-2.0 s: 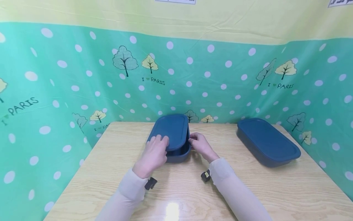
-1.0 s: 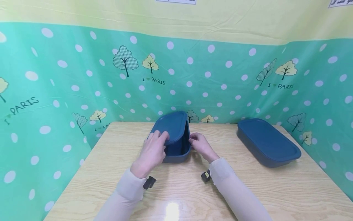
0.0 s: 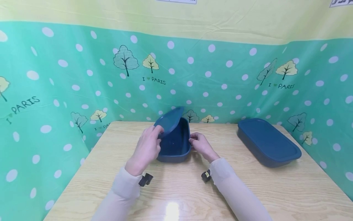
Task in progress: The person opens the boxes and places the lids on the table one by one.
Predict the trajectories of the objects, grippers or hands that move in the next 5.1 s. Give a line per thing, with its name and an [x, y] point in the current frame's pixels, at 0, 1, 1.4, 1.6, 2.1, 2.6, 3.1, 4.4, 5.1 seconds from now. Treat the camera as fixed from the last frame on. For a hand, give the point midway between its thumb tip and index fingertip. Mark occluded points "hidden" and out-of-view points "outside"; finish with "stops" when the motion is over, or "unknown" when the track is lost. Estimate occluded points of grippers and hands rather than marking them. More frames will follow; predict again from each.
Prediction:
dark blue plastic lid: [169, 120] [164, 115] [161, 113] [159, 113] [156, 113] [152, 116] [151, 117] [148, 117] [148, 124]
left hand: [159, 137] [152, 131] [150, 130] [149, 129] [146, 128] [143, 127] [142, 127] [138, 126] [137, 126]

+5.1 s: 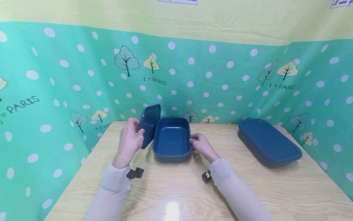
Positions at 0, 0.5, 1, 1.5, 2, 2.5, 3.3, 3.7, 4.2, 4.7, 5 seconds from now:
dark blue plastic lid: [149, 125] [149, 124] [149, 125] [148, 126] [147, 127] [147, 128] [147, 129] [147, 129] [145, 131] [143, 132] [143, 133]
left hand: [138, 127] [137, 129] [137, 131] [137, 132] [135, 133] [134, 133] [133, 135] [133, 135] [130, 135] [126, 137] [124, 138]

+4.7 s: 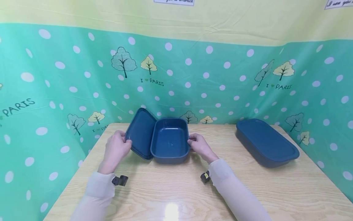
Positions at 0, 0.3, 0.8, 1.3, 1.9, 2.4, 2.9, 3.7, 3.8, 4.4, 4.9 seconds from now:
dark blue plastic lid: [141, 133] [140, 134] [138, 135] [137, 136] [137, 138] [137, 141] [137, 143] stops
left hand: [123, 139] [122, 140] [119, 142] [116, 147] [114, 153] [114, 155] [114, 156] stops

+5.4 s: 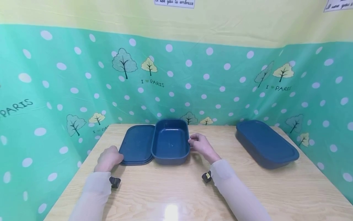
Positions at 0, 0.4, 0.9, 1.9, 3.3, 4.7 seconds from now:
left hand: [114, 158] [122, 149] [134, 140] [165, 135] [201, 139] [231, 145]
right hand: [188, 139] [191, 139] [197, 140] [220, 141] [253, 135] [286, 136]

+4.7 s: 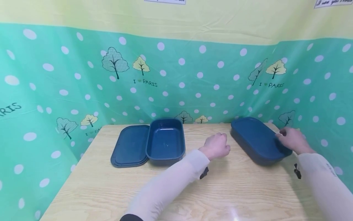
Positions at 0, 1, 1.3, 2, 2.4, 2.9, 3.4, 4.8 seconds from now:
dark blue lidded plastic box: [260, 141] [260, 141] [259, 141] [252, 141] [250, 141] [248, 141] [245, 141] [239, 140]
left hand: [226, 144] [238, 146] [239, 146] [238, 147] [237, 145] [234, 145] [231, 143] [223, 140]
right hand: [279, 133] [280, 136] [278, 137] [272, 137] [270, 137] [267, 138] [264, 138] [258, 139]

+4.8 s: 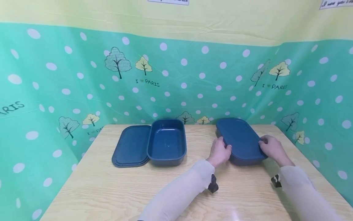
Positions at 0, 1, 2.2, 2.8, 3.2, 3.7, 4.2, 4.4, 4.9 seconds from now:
dark blue lidded plastic box: [241, 141] [234, 141] [229, 140] [227, 140] [226, 140] [225, 140] stops
left hand: [225, 141] [218, 141] [214, 142] [213, 142] [211, 141] [211, 141] [208, 141] stops
right hand: [261, 140] [254, 140] [248, 139] [246, 139] [245, 140] [244, 140] stops

